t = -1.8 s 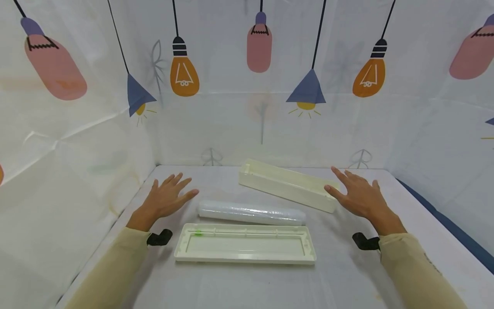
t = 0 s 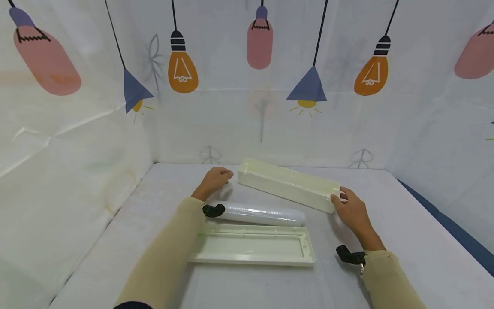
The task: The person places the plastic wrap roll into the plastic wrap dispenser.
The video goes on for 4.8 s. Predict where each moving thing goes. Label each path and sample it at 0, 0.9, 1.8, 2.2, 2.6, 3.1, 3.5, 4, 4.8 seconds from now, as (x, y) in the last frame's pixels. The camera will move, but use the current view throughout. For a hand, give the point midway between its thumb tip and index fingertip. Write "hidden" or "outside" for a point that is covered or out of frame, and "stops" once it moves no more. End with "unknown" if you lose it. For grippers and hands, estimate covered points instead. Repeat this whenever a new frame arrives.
cream plastic dispenser box: (288, 185) (289, 185) (284, 186) (279, 186) (275, 186) (270, 186) (265, 185) (260, 186) (253, 189)
left hand: (232, 174) (240, 169) (234, 174) (230, 172) (225, 174) (219, 173) (213, 175) (207, 178) (200, 185)
right hand: (341, 192) (340, 193) (334, 193) (331, 193) (326, 194) (321, 191) (316, 188) (311, 188) (303, 189)

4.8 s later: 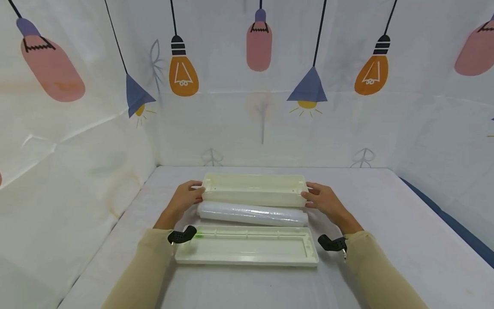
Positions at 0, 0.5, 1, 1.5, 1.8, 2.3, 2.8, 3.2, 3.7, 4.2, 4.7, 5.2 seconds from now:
plastic wrap roll: (253, 215) (253, 215) (253, 215) (253, 215) (254, 214) (253, 214) (253, 214) (252, 211) (253, 207) (255, 203) (254, 196) (254, 188)
left hand: (202, 187) (201, 189) (198, 198) (199, 206) (198, 209) (198, 212) (199, 214) (198, 211) (199, 207) (200, 202) (200, 194) (201, 186)
right hand: (305, 189) (306, 190) (313, 195) (311, 210) (308, 215) (305, 217) (305, 217) (306, 212) (310, 208) (310, 204) (311, 197) (308, 189)

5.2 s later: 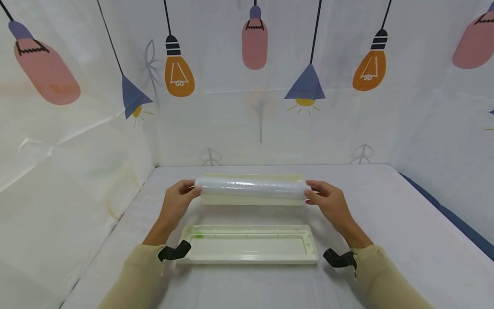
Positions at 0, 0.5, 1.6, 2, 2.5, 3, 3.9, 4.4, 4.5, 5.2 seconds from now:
plastic wrap roll: (252, 187) (253, 184) (253, 174) (252, 175) (252, 174) (252, 177) (252, 181) stops
left hand: (198, 187) (200, 185) (200, 175) (201, 174) (200, 176) (200, 178) (200, 181) stops
right hand: (306, 188) (307, 184) (305, 172) (304, 173) (303, 174) (302, 175) stops

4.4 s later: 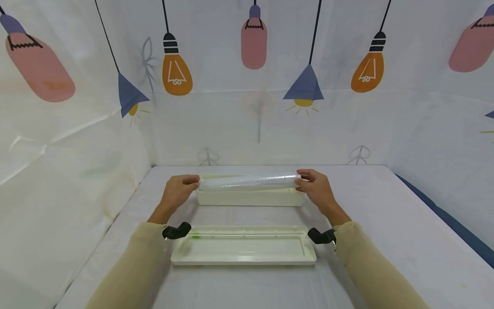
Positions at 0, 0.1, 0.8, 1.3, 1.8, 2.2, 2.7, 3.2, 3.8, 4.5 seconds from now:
left hand: (197, 181) (197, 181) (198, 185) (198, 186) (197, 186) (197, 186) (196, 187) (193, 202) (190, 217) (192, 230)
right hand: (297, 177) (297, 177) (297, 178) (297, 178) (297, 177) (297, 179) (301, 179) (308, 195) (304, 218) (303, 229)

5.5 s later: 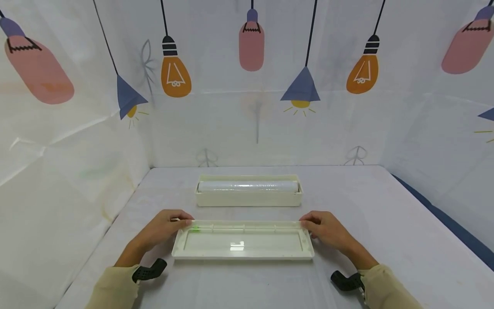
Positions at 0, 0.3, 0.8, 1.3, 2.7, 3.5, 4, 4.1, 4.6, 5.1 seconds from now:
cream dispenser lid with green label: (243, 239) (244, 237) (244, 229) (243, 225) (248, 202) (251, 187) (252, 180) stops
left hand: (191, 224) (191, 220) (190, 213) (188, 207) (188, 192) (190, 182) (191, 176) (191, 174) (196, 175) (198, 178)
right hand: (302, 225) (303, 220) (306, 213) (304, 212) (309, 189) (314, 179) (314, 174) (314, 172) (315, 172) (309, 176)

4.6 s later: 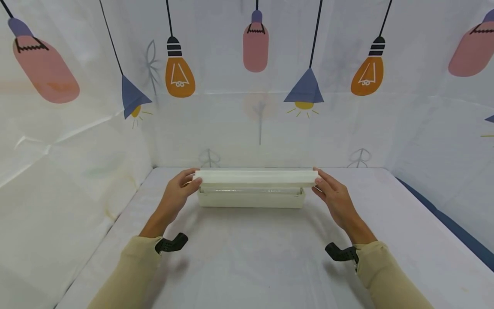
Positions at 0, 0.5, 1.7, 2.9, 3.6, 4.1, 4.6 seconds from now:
left hand: (199, 176) (200, 178) (203, 188) (202, 189) (201, 190) (201, 187) (199, 186)
right hand: (318, 174) (312, 178) (303, 187) stops

